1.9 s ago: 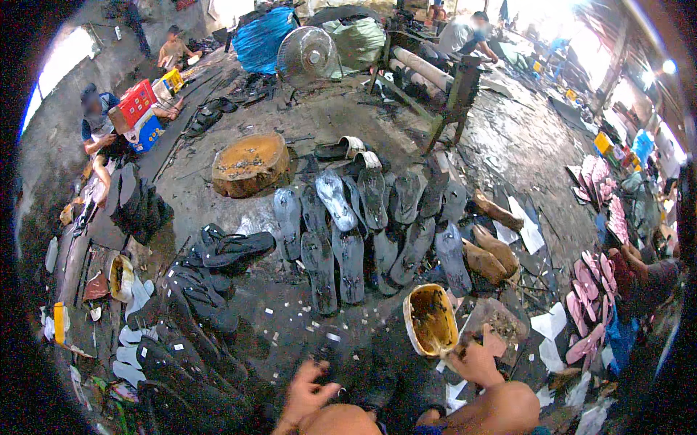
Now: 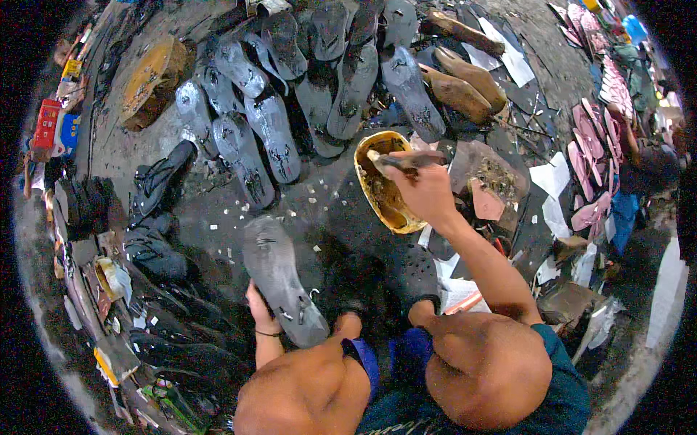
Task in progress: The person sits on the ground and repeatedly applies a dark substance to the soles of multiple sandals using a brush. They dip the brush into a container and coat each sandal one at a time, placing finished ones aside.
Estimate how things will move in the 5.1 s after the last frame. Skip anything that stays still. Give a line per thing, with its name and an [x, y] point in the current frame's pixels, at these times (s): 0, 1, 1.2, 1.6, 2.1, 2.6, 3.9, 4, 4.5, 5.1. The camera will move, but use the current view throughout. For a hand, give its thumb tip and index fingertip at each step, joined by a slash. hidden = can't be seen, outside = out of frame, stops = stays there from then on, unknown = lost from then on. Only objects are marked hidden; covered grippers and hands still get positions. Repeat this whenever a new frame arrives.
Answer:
wooden-handled glue brush: [405, 160] [337, 161] [362, 315] [334, 211] [352, 325] [343, 286] [409, 211] [429, 208] [440, 173] [453, 214]
black flip-flop sandal: [283, 281] [304, 190] [264, 172] [327, 179] [298, 172] [263, 182] [210, 158] stops
black flip-flop sandal: [163, 176] [163, 176] [163, 176] [163, 176] [163, 176] [163, 176] [163, 176] [163, 176] [162, 150] [317, 243]
left hand: [249, 275]/[266, 260] [274, 203]/[305, 187] [245, 197]/[266, 172] [279, 201]/[303, 190] [259, 193]/[295, 174] [241, 198]/[263, 178] [202, 188]/[196, 184] [199, 168]/[184, 156] [152, 171]/[156, 151] [341, 267]/[328, 242]
right hand: [386, 174]/[389, 164] [316, 186]/[310, 160] [348, 293]/[322, 285] [333, 225]/[298, 193] [343, 307]/[319, 302] [336, 287]/[318, 276] [395, 230]/[397, 219] [411, 226]/[414, 217] [438, 181]/[445, 171] [443, 233]/[449, 220]

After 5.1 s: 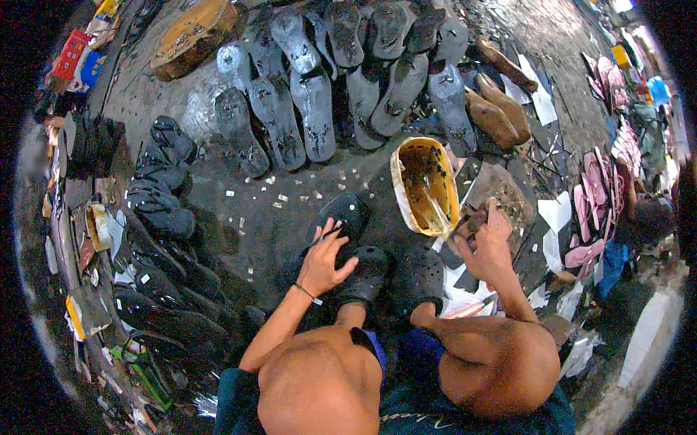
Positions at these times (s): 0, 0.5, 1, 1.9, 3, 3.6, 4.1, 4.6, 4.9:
wooden-handled glue brush: [470, 226] [462, 155] [433, 119] [377, 256] [378, 296] [376, 297] [390, 204] [399, 241] [452, 208]
black flip-flop sandal: [329, 234] [371, 215] [357, 211] [298, 198] [317, 148] [373, 148] [335, 161] [346, 134] [353, 93]
left hand: [353, 261]/[344, 234] [351, 193]/[352, 178] [311, 178]/[345, 165] [255, 188]/[282, 172] [278, 172]/[315, 157] [320, 157]/[361, 154] [295, 183]/[331, 171] [310, 140]/[333, 135] [322, 146]/[332, 148]
right hand: [459, 242]/[465, 231] [452, 154]/[441, 148] [415, 143]/[417, 128] [374, 278]/[365, 263] [377, 285]/[359, 269] [377, 284]/[355, 267] [382, 215]/[376, 190] [390, 257]/[382, 240] [437, 220]/[437, 210]

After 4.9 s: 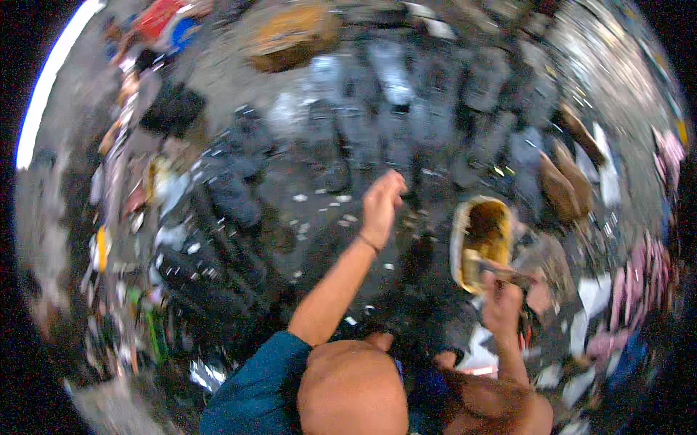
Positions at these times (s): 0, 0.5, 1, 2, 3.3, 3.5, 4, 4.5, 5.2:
wooden-handled glue brush: [499, 272] [508, 272] [508, 290] [520, 275] [489, 244] [430, 289] [432, 257] [433, 270] [505, 304]
black flip-flop sandal: hidden [214, 189] [358, 251] [379, 314] [390, 253] [403, 236] [394, 267] [371, 237] [357, 249]
left hand: [395, 180]/[404, 183] [212, 182]/[212, 183] [393, 299]/[386, 273] [358, 266]/[399, 295] [372, 220]/[395, 218] [377, 211]/[403, 210] [374, 233]/[401, 229] [342, 216]/[388, 201] [341, 248]/[369, 250]
right hand: [482, 280]/[484, 270] [504, 282]/[513, 280] [497, 298]/[503, 296] [531, 271]/[519, 264] [462, 252]/[468, 223] [432, 290]/[422, 278] [438, 258]/[436, 242] [428, 274]/[423, 263] [491, 322]/[492, 308]

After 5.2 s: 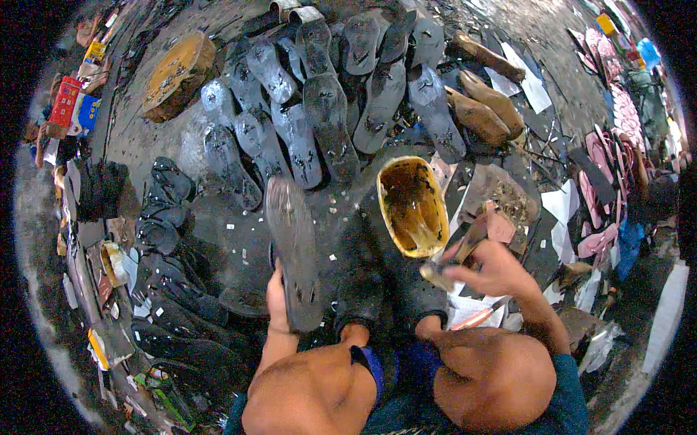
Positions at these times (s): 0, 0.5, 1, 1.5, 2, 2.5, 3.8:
wooden-handled glue brush: [457, 250] [357, 320] [356, 204] [353, 285] [466, 218] [438, 190] [386, 197]
black flip-flop sandal: [294, 253] [281, 189] [329, 194] [319, 175] [402, 94] stops
black flip-flop sandal: [246, 301] [246, 301] [246, 301] [246, 301] [246, 301] [267, 304] [338, 249]
left hand: [278, 258]/[305, 250] [266, 212]/[294, 195] [301, 205]/[326, 196] [294, 200]/[317, 192] [355, 127]/[345, 118] [278, 308]/[263, 308] [277, 226]/[319, 204]
right hand: [449, 274]/[446, 259] [355, 312]/[328, 304] [348, 233]/[322, 199] [348, 280]/[323, 265] [448, 226]/[448, 213] [423, 199]/[430, 190] [366, 213]/[366, 198]

